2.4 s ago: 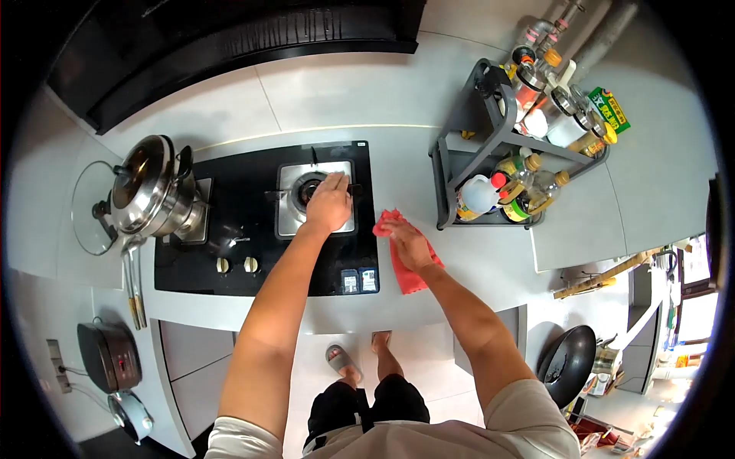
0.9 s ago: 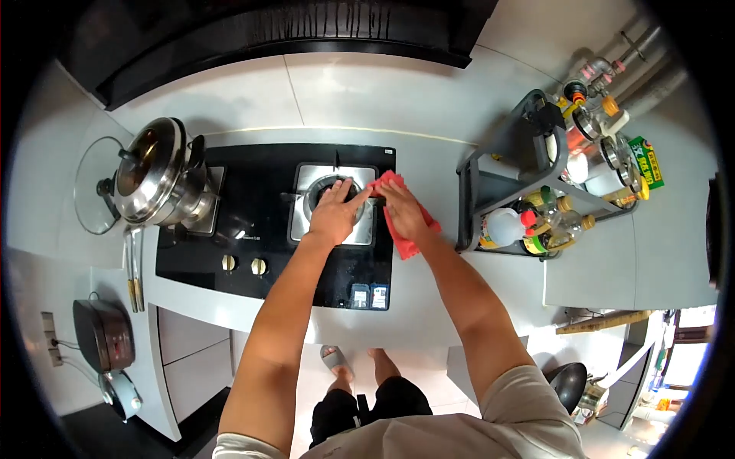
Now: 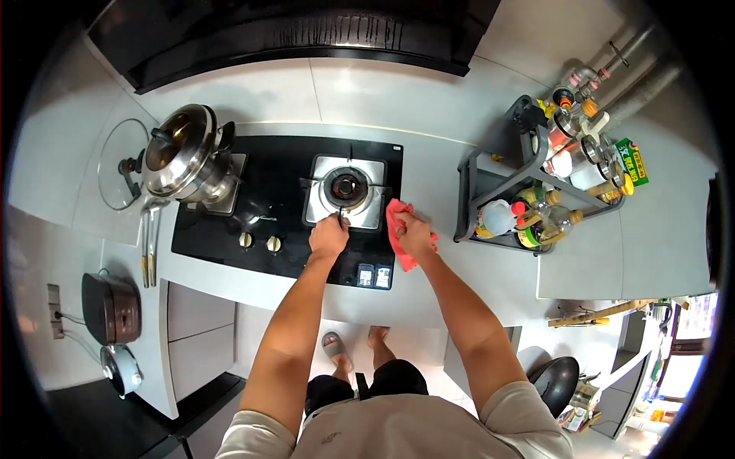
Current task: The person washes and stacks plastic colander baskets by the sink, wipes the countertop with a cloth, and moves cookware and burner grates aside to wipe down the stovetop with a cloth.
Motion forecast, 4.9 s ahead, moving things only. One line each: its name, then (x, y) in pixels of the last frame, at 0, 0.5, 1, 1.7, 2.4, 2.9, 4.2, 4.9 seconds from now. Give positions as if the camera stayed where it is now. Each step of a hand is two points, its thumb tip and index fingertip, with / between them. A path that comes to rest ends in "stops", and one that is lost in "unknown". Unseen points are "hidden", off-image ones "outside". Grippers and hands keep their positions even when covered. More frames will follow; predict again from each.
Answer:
red cleaning cloth: (403, 236) (403, 239) (403, 239) (403, 239) (403, 239) (403, 239) (386, 266) (376, 299)
black square burner grate: (346, 190) (344, 188) (363, 220) (473, 309) (488, 294) stops
left hand: (347, 219)/(336, 223) (334, 209)/(328, 217) (341, 248)/(332, 251) (452, 317)/(444, 313) (464, 299)/(462, 290) (372, 273)/(381, 265) (364, 281)/(374, 264) (354, 317)/(364, 302)
right hand: (400, 225)/(398, 213) (393, 208)/(401, 190) (407, 242)/(412, 238) (479, 351)/(481, 355) (489, 334)/(495, 338) (414, 295)/(413, 283) (383, 288)/(383, 270) (377, 317)/(379, 302)

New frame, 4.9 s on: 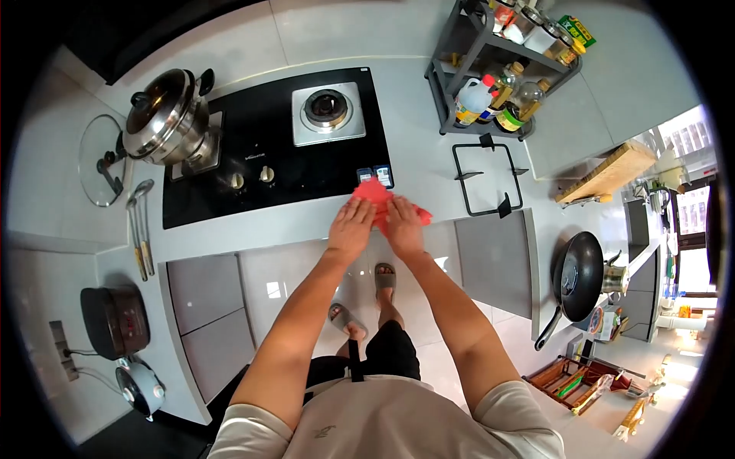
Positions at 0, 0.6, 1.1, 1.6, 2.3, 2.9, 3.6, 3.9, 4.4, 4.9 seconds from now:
red cleaning cloth: (381, 204) (322, 217) (327, 177) (319, 165) (331, 183) (341, 183) (316, 188) (310, 186) (310, 192) (313, 201)
left hand: (365, 224)/(371, 204) (299, 237)/(296, 220) (294, 184)/(300, 169) (281, 194)/(283, 175) (279, 194)/(268, 182) (272, 193)/(264, 181) (266, 202)/(261, 187) (264, 202)/(259, 186) stops
right hand: (388, 219)/(386, 201) (327, 226)/(316, 212) (342, 173)/(342, 170) (312, 172)/(301, 158) (318, 196)/(316, 174) (317, 185)/(324, 159) (297, 192)/(288, 176) (287, 194)/(281, 180) (291, 197)/(282, 183) (296, 208)/(285, 194)

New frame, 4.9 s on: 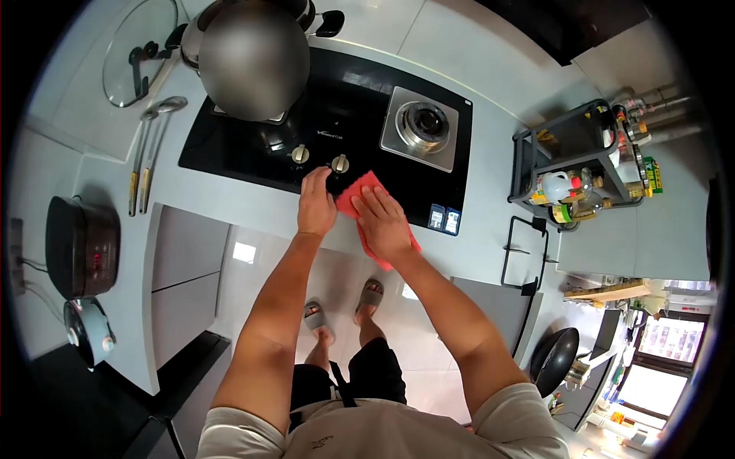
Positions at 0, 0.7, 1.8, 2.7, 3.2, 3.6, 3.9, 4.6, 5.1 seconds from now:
red cleaning cloth: (372, 213) (350, 206) (316, 202) (273, 196) (277, 195) (291, 201) (314, 196) stops
left hand: (325, 193)/(329, 169) (301, 192)/(302, 167) (264, 177)/(264, 157) (240, 185)/(239, 156) (232, 186)/(238, 157) (234, 186)/(239, 159) (255, 180)/(256, 153) stops
right hand: (361, 218)/(356, 198) (327, 205)/(330, 184) (300, 204)/(299, 180) (257, 191)/(261, 170) (260, 196)/(263, 172) (273, 200)/(283, 179) (294, 177)/(308, 162) (301, 198)/(308, 179) (298, 187)/(307, 168)

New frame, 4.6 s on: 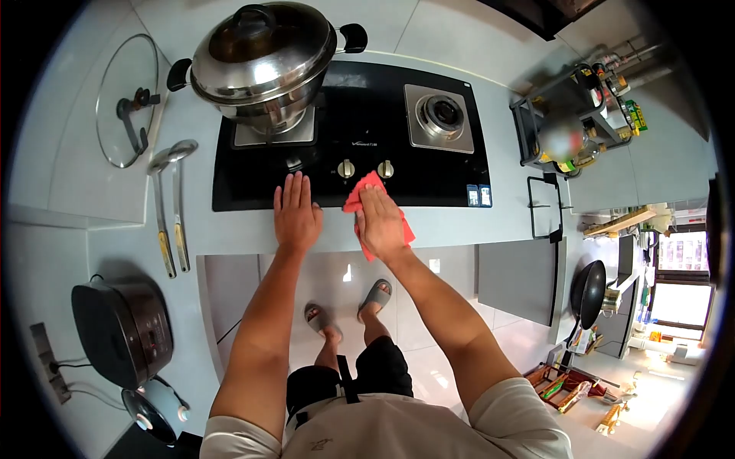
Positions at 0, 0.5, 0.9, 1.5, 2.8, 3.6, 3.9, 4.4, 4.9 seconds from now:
red cleaning cloth: (378, 210) (375, 207) (394, 211) (400, 211) (425, 182) (425, 154) (414, 136) (409, 123) (422, 141)
left hand: (311, 204)/(305, 178) (312, 203)/(305, 177) (316, 198)/(307, 175) (321, 196)/(311, 173) (342, 167)/(339, 147) (375, 134)/(374, 119) (361, 135)/(360, 117) (360, 132)/(364, 112) (358, 131)/(363, 110)
right hand: (362, 210)/(364, 191) (355, 200)/(359, 181) (385, 205)/(392, 187) (396, 203)/(399, 186) (445, 149)/(446, 139) (412, 147)/(417, 125) (400, 129)/(407, 109) (394, 113)/(401, 96) unknown

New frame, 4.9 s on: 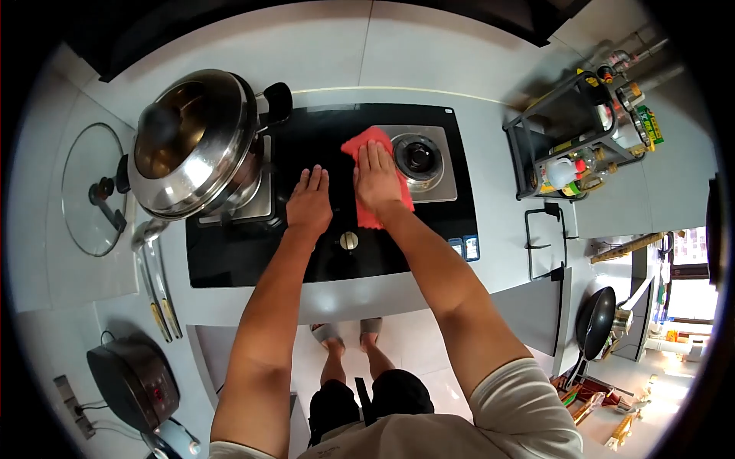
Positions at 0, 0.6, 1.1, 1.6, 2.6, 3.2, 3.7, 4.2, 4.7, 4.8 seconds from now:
red cleaning cloth: (392, 197) (411, 223) (451, 215) (458, 188) (448, 154) (449, 149) (449, 148) (460, 155) (446, 141) (443, 140)
left hand: (318, 196)/(323, 169) (340, 207)/(343, 182) (382, 197)/(379, 172) unknown

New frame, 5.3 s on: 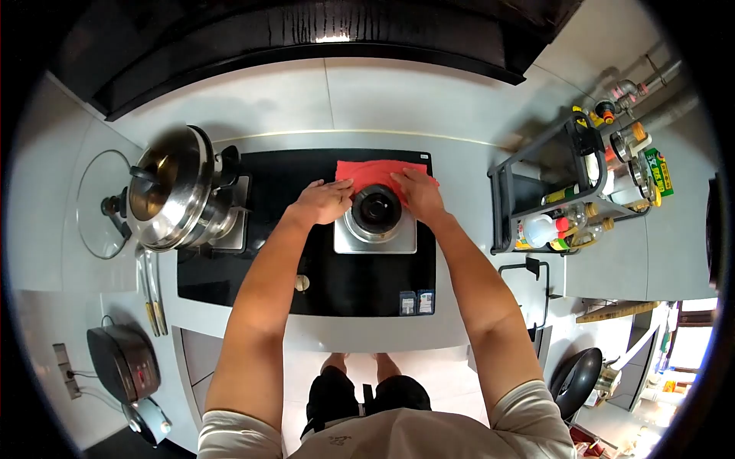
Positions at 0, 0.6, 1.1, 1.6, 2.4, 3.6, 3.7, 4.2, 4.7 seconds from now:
red cleaning cloth: (380, 174) (370, 165) (361, 152) (362, 160) (376, 167) (308, 166) (306, 169) (301, 214) (303, 162)
left hand: (347, 201)/(350, 191) (345, 179)/(354, 161) (344, 174)/(349, 154) (348, 175)/(348, 158) (342, 181)/(364, 166) (282, 186)/(296, 164) (279, 191)/(292, 169) (285, 230)/(291, 212) (288, 181)/(293, 157)
right hand: (405, 193)/(393, 176) (384, 173)/(379, 165) (383, 170)/(367, 153) (381, 173)/(365, 159) (406, 179)/(389, 170) (339, 177)/(320, 163) (337, 179)/(319, 163) (322, 226)/(312, 212) (316, 173)/(310, 156)

